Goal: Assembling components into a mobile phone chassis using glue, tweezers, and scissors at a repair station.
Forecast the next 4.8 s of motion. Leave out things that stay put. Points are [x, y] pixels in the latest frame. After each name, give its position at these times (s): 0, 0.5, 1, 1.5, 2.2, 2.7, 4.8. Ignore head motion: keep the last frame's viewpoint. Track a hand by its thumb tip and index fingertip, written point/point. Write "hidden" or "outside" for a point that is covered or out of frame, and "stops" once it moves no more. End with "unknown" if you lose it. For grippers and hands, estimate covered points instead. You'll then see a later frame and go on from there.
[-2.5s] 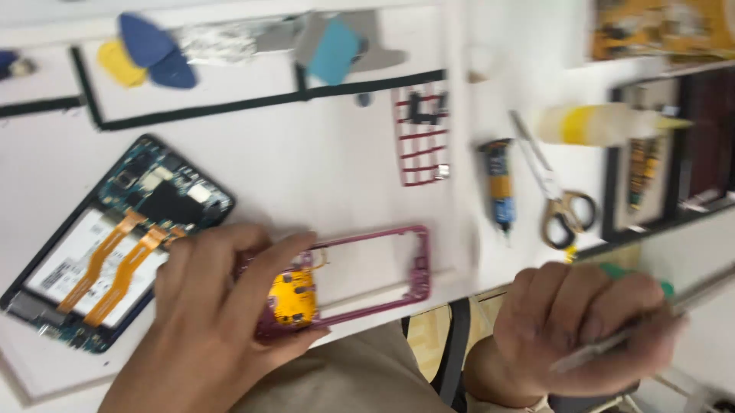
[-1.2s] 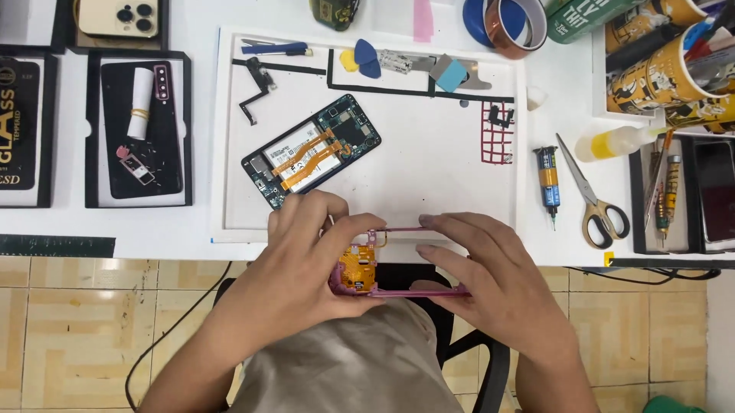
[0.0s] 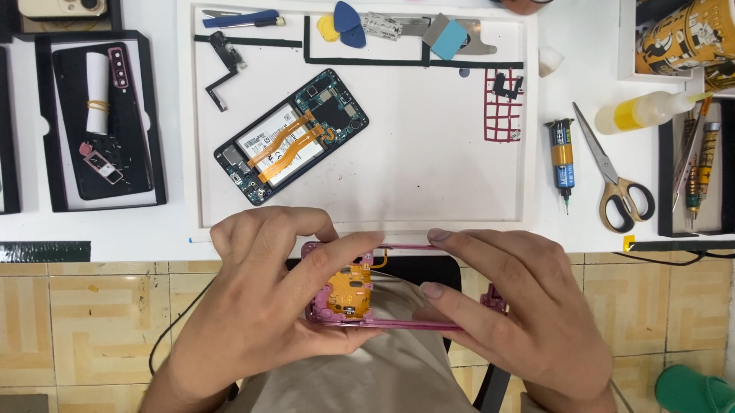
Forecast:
pink phone midframe with orange flex circuit: [408, 287] [436, 238] [462, 225] [436, 234] [426, 224] [447, 235] [404, 180]
yellow glue tube: hidden hidden hidden outside outside outside [565, 275]
left hand: [390, 336]/[370, 239] [418, 270]/[418, 199] [443, 278]/[426, 207] [382, 246]/[376, 233] [372, 231]/[375, 224] [382, 229]/[391, 220] [372, 282]/[324, 221]
right hand: [440, 314]/[429, 284] outside outside unknown

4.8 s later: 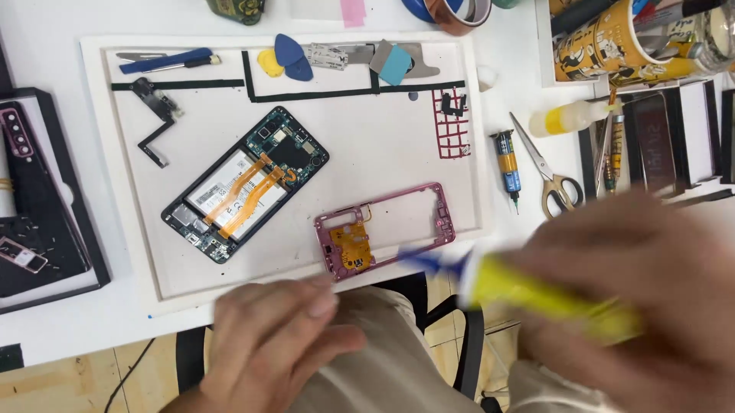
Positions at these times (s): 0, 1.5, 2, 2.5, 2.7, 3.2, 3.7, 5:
pink phone midframe with orange flex circuit: [385, 231] [363, 196] [358, 193] [362, 201] [361, 202] [358, 202] [359, 203] [377, 210]
yellow glue tube: [540, 298] [422, 207] [419, 207] [412, 204] [418, 210] [404, 204] [406, 207] hidden
left hand: [366, 333]/[317, 298] [348, 225]/[327, 202] [345, 219]/[310, 230] [342, 225]/[322, 200] [342, 229]/[322, 200] [338, 221]/[321, 199] [344, 221]/[302, 225] [361, 225]/[317, 225]
right hand: [524, 324]/[486, 258] [417, 203]/[420, 185] [417, 210]/[419, 187] [405, 202]/[410, 184] [412, 213]/[410, 190] [400, 203]/[404, 187] [398, 206]/[406, 187] unknown

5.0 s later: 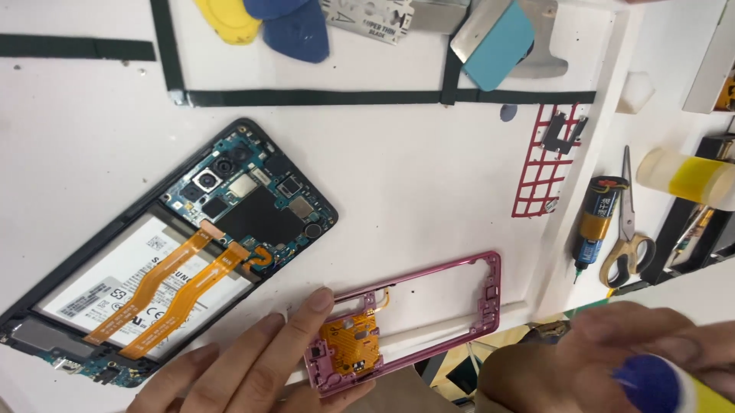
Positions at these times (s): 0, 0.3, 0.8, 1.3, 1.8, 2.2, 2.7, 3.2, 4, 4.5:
pink phone midframe with orange flex circuit: [402, 321] [408, 331] [415, 346] [415, 346] [415, 346] [415, 346] [415, 346] [421, 351] [407, 324] [402, 326]
yellow glue tube: hidden [611, 378] outside outside outside outside hidden hidden hidden hidden
left hand: [379, 374]/[301, 374] [377, 375]/[319, 336] outside unknown

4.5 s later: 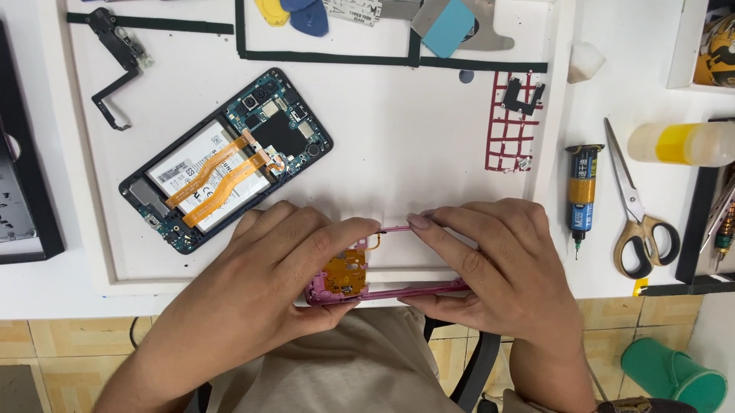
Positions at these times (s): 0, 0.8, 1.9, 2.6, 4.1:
pink phone midframe with orange flex circuit: [390, 262] [392, 264] [391, 266] [399, 280] [397, 276]
left hand: [342, 314]/[369, 227] [343, 311]/[371, 225] [348, 304]/[368, 223] [359, 289]/[365, 214] [361, 318]/[343, 265]

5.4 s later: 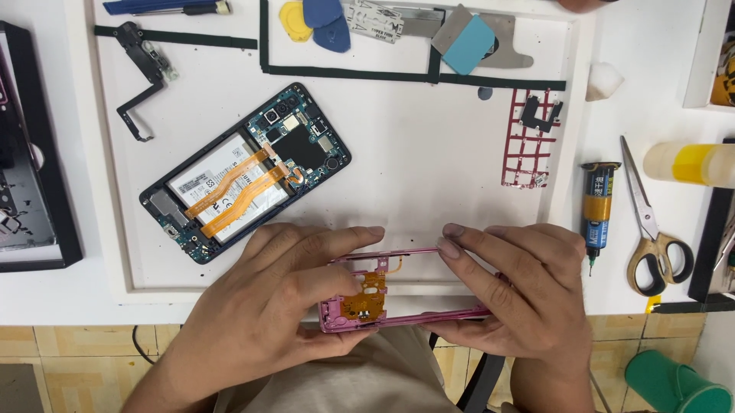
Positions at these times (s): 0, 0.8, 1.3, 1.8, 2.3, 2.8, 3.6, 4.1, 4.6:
pink phone midframe with orange flex circuit: [408, 288] [409, 265] [404, 275] [400, 271] [400, 271] [405, 262] [404, 262] [405, 256] [405, 255]
yellow glue tube: hidden hidden hidden [454, 340] outside [516, 243] [460, 233] [440, 223] [441, 230]
left hand: [372, 331]/[358, 282] outside/[355, 357] outside outside [314, 404]/[324, 395] [358, 287]/[319, 241] [304, 267]/[314, 230] [305, 262]/[318, 230] [316, 265]/[319, 230]

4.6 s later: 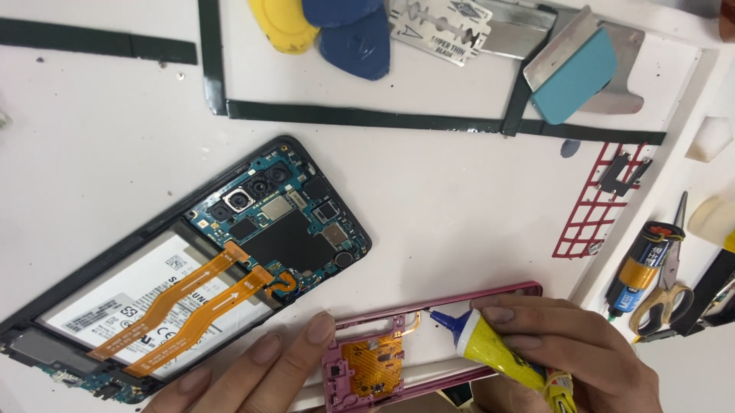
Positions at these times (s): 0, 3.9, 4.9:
pink phone midframe with orange flex circuit: [432, 348] [386, 353] [388, 361]
yellow glue tube: [503, 356] [457, 374] [460, 378]
left hand: [325, 407]/[318, 328] outside/[312, 332] outside/[309, 351]
right hand: [500, 386]/[514, 343] [444, 395]/[485, 368] [461, 407]/[479, 364]

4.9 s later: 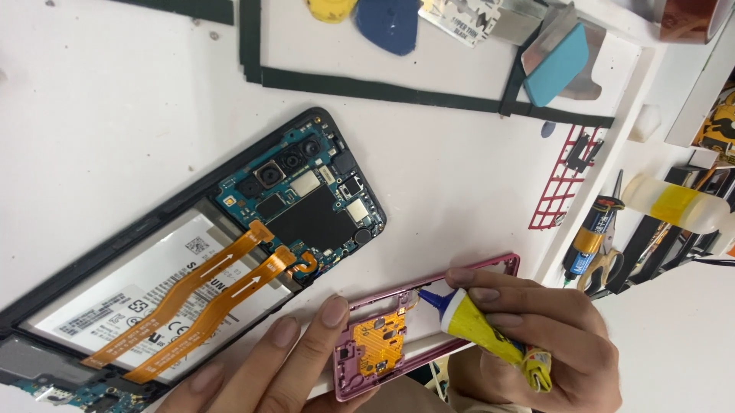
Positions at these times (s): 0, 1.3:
yellow glue tube: [488, 333] outside
right hand: [488, 361]/[497, 321] outside

